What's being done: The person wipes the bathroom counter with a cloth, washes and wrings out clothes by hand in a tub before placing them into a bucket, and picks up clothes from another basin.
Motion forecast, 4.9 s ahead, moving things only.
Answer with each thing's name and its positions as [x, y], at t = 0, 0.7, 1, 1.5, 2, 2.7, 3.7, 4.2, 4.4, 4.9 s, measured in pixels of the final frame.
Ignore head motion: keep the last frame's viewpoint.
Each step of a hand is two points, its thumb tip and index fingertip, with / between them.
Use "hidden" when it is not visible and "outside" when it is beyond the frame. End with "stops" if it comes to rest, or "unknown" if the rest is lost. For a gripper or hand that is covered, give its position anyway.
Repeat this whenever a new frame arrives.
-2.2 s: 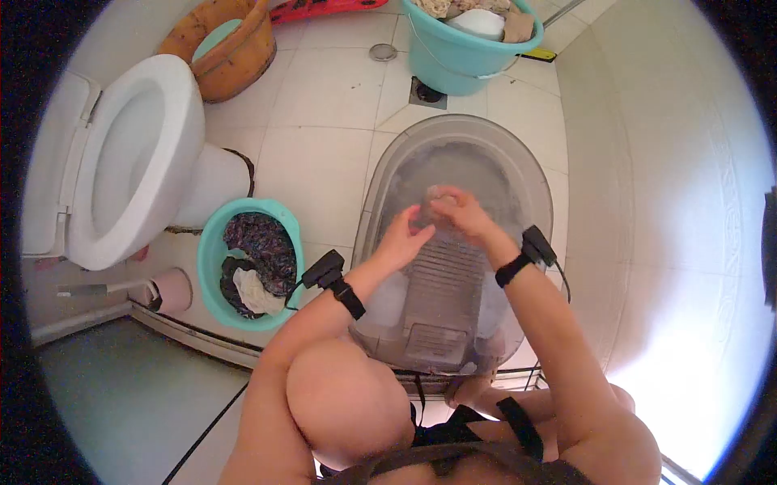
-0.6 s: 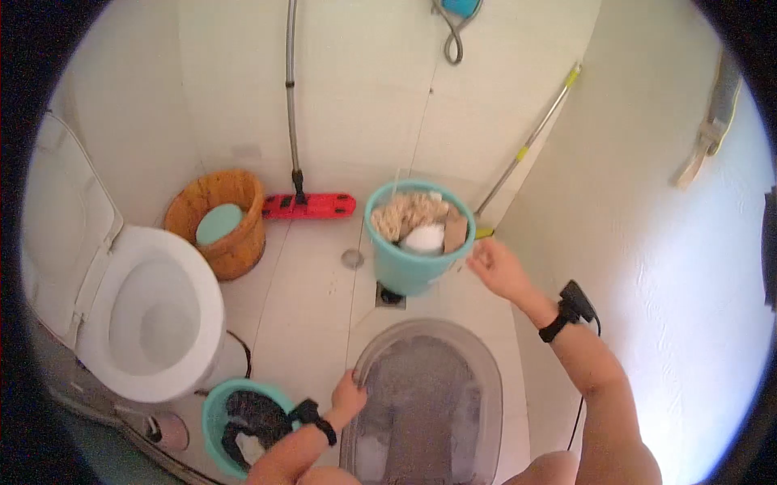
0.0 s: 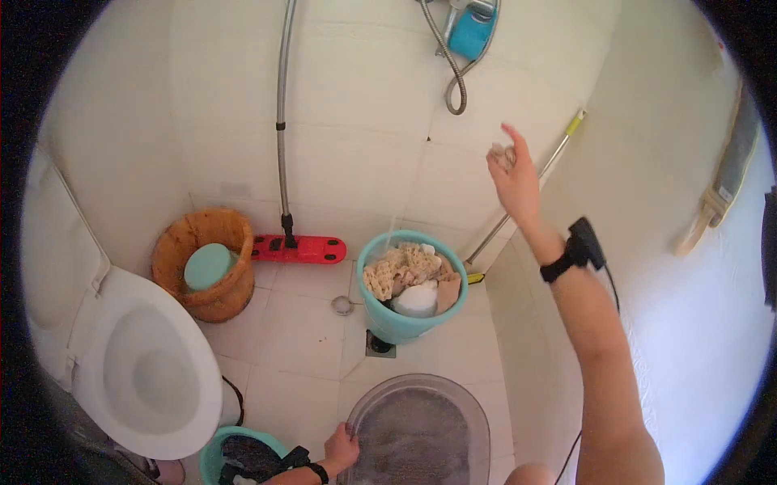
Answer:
small beige patterned cloth: [503, 156] [500, 303] [494, 351] [483, 407] [503, 447] [520, 462] [533, 468] [522, 450] [525, 444] [498, 474]
bundle of dark patterned and white clothes: [249, 461] [249, 461] [249, 461] [249, 461] [249, 461] [254, 476] outside outside [234, 481] outside
left hand: [356, 435]/[346, 425] [349, 434]/[344, 424] [348, 434]/[343, 426] [352, 433]/[346, 424] [359, 447]/[345, 436] outside/[249, 467] outside/[228, 484] outside/[229, 478] outside/[231, 480] outside
right hand: [493, 153]/[506, 126] [466, 63]/[448, 58] [426, 198]/[421, 190] [462, 418]/[461, 408] [473, 463]/[469, 453] [495, 483]/[490, 471] outside/[506, 473] [508, 466]/[504, 457] [510, 455]/[507, 450] [485, 480]/[482, 475]

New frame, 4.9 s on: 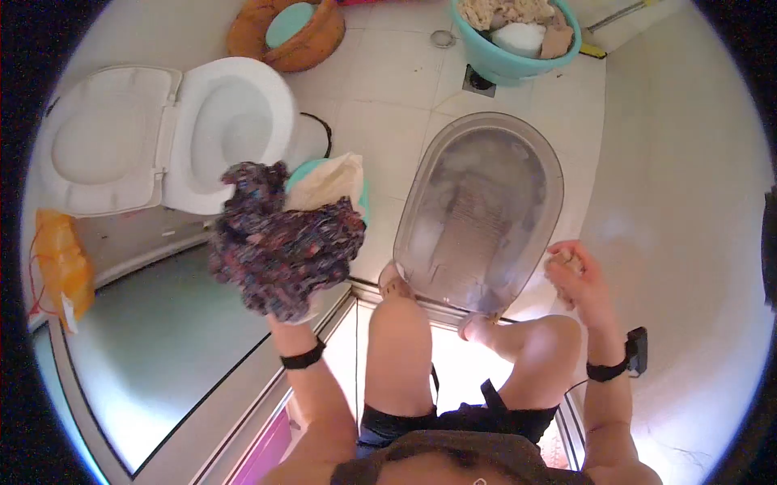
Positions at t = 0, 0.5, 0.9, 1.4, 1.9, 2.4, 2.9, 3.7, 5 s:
small beige patterned cloth: [566, 267] [582, 334] [592, 326] [638, 259] hidden outside outside outside outside
bundle of dark patterned and white clothes: [289, 240] [340, 208] [330, 227] [331, 93] hidden [166, 230] [253, 270] [405, 402] hidden
left hand: [262, 249]/[280, 228] [297, 223]/[314, 215] [259, 247]/[282, 231] [128, 183]/[175, 137] unknown
right hand: [553, 268]/[553, 257] [550, 339]/[555, 330] [576, 314]/[577, 304] [720, 162]/[681, 125] unknown

